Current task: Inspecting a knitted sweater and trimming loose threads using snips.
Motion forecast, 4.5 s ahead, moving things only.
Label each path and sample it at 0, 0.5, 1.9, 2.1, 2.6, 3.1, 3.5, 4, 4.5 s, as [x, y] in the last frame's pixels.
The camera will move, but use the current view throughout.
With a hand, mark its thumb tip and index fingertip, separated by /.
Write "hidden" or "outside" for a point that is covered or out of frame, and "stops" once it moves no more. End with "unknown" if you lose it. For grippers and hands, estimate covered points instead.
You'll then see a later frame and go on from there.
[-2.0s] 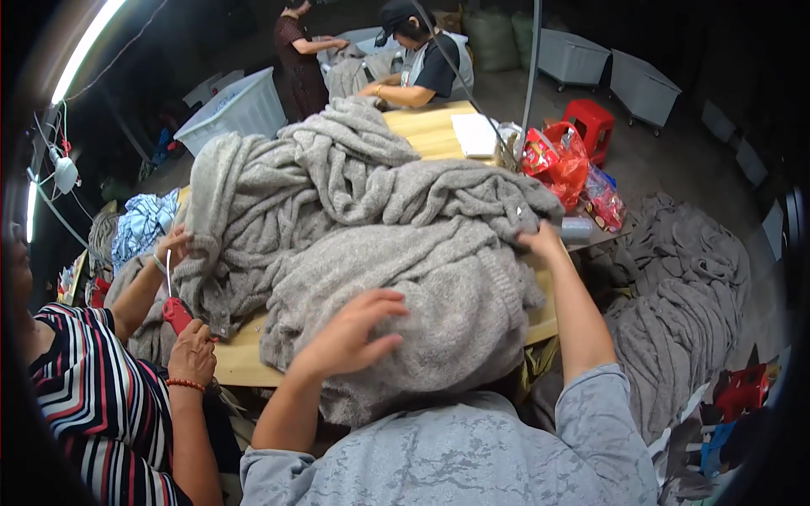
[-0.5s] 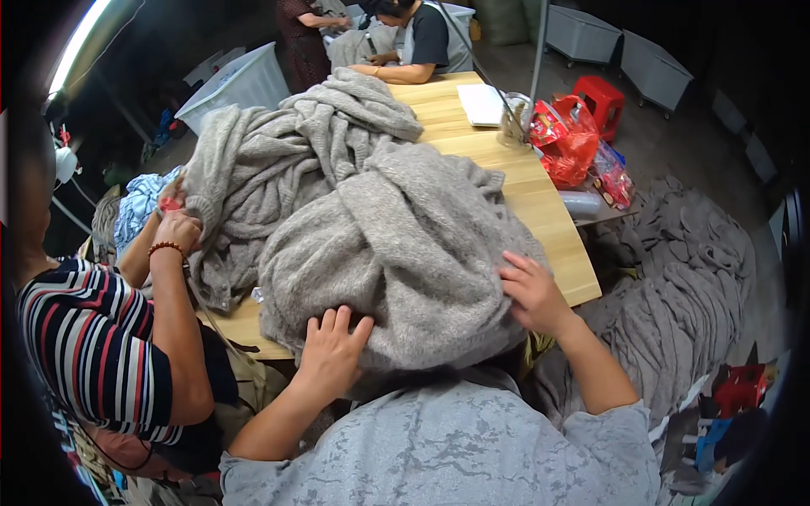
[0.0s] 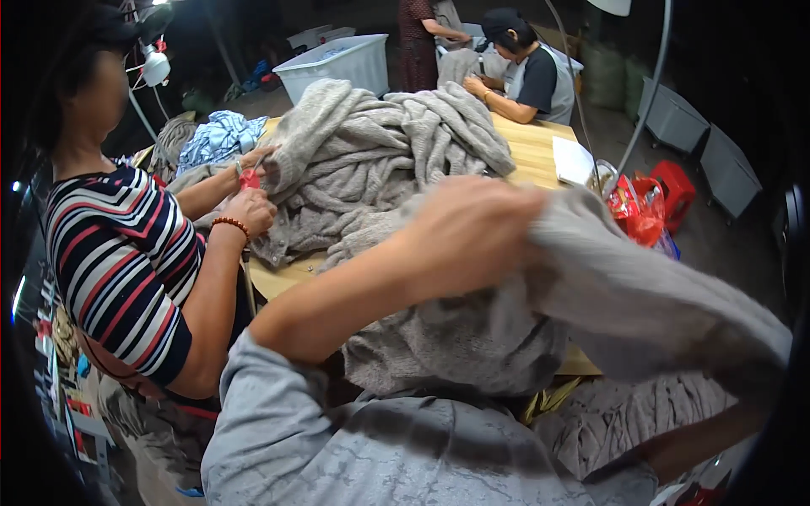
grey knitted sweater: [595, 278] [690, 331] [458, 283] [460, 294] [463, 309] [453, 302] [453, 299] [446, 304] [439, 316]
left hand: [519, 237]/[529, 212] [694, 138]/[694, 138] [251, 240]/[265, 229] [204, 265]/[213, 267] [404, 284]/[406, 280] [391, 277]/[396, 282] [397, 286]/[398, 280] [407, 331]/[416, 319] [423, 310]/[431, 293]

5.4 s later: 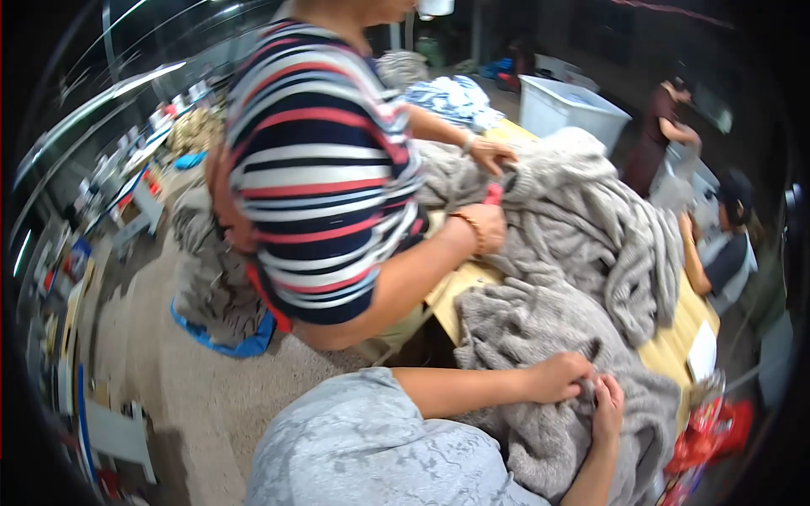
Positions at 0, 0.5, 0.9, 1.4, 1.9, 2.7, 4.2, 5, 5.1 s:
grey knitted sweater: [563, 386] [564, 405] [563, 408] [562, 414] [552, 430] [542, 427] [581, 436] [546, 423] [544, 423]
left hand: [574, 388]/[581, 378] [568, 393]/[571, 389] [563, 393]/[564, 389] [568, 380]/[570, 380] [564, 381]/[566, 379] [564, 388]/[570, 372] [537, 366]/[549, 353] [558, 386]/[568, 380] [562, 381]/[565, 377]
right hand: [594, 385]/[590, 384] [584, 397]/[588, 391] [578, 388]/[576, 385] [570, 393]/[574, 386] [576, 392]/[581, 384] [560, 400]/[569, 387] outside [567, 396]/[573, 391] [572, 393]/[572, 390]

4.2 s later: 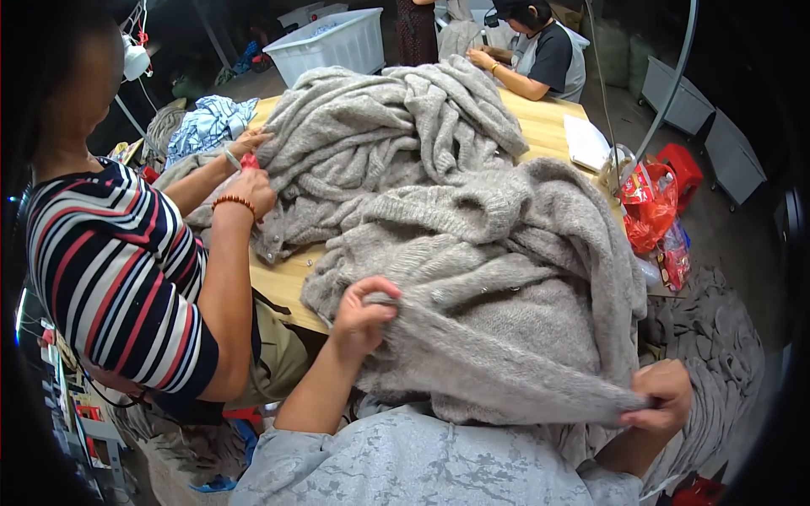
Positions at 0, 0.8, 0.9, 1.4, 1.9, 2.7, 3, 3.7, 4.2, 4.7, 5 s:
grey knitted sweater: [487, 342] [456, 343] [454, 343] [457, 343] [464, 344] [463, 346] [457, 348] [470, 350] [457, 350] [465, 342] [463, 336]
left hand: [388, 311]/[389, 290] [433, 304]/[438, 291] [434, 296]/[434, 290] [452, 294]/[446, 285] [450, 295]/[447, 291] [446, 311]/[451, 303] [454, 310]/[453, 305] [434, 352]/[442, 343] [441, 334]/[447, 328] [452, 315]/[460, 300] [446, 319]/[449, 304]
right hand: [617, 399]/[627, 393] [454, 303]/[455, 294] [456, 296]/[455, 293] [463, 283]/[459, 291] [452, 303]/[457, 298] [465, 312]/[467, 305] [464, 316]/[468, 308] [475, 316]/[475, 308] [455, 321]/[456, 314] [466, 300]/[463, 300] [459, 322]/[462, 309]

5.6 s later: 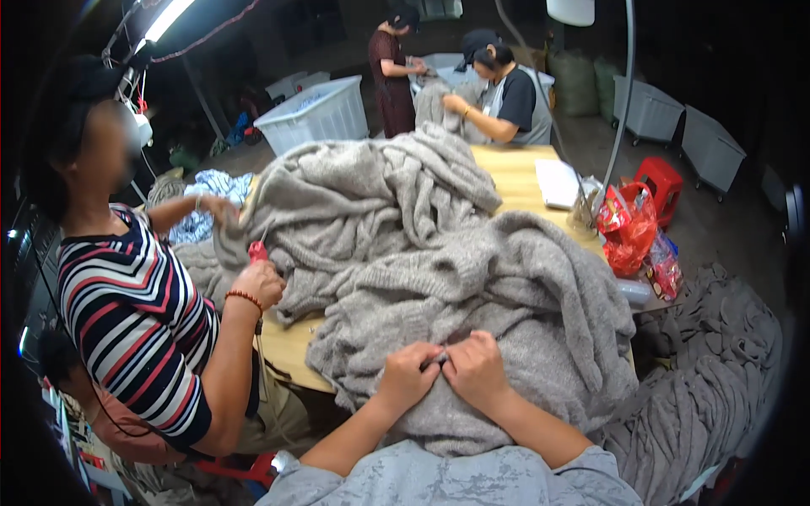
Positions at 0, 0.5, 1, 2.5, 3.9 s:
grey knitted sweater: [449, 386] [445, 391] [451, 393] [485, 383] [468, 397]
left hand: [436, 361]/[436, 351] [432, 354]/[435, 348] [435, 356]/[441, 345] [452, 353]/[462, 335] [467, 352]/[468, 351]
right hand: [449, 360]/[450, 354] [454, 350]/[455, 347] [455, 353]/[456, 349] [535, 352]/[539, 354] [475, 364]/[478, 360]

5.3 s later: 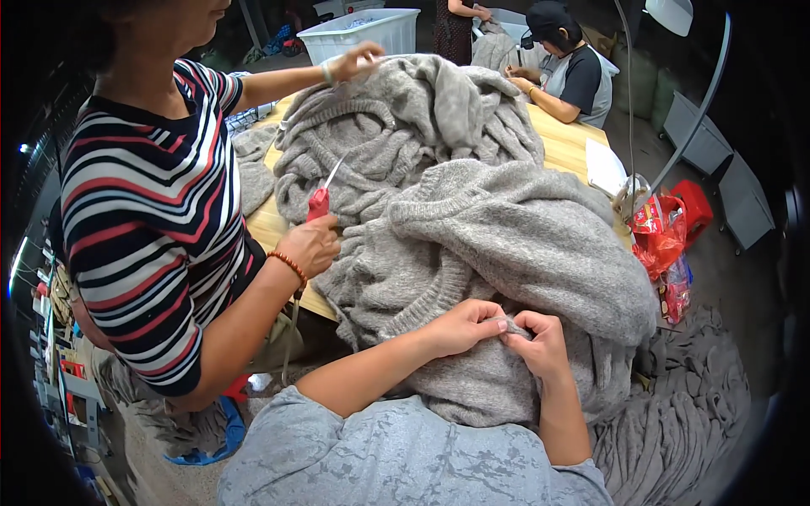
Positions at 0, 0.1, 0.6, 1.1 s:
grey knitted sweater: [487, 367] [489, 368] [498, 362] [510, 363]
left hand: [507, 329]/[503, 334] [505, 341]/[501, 339] [480, 342]/[490, 335] [498, 330]/[509, 322]
right hand: [504, 335]/[507, 333] [508, 337]/[509, 334] [504, 298]/[502, 294] [514, 308]/[513, 311]

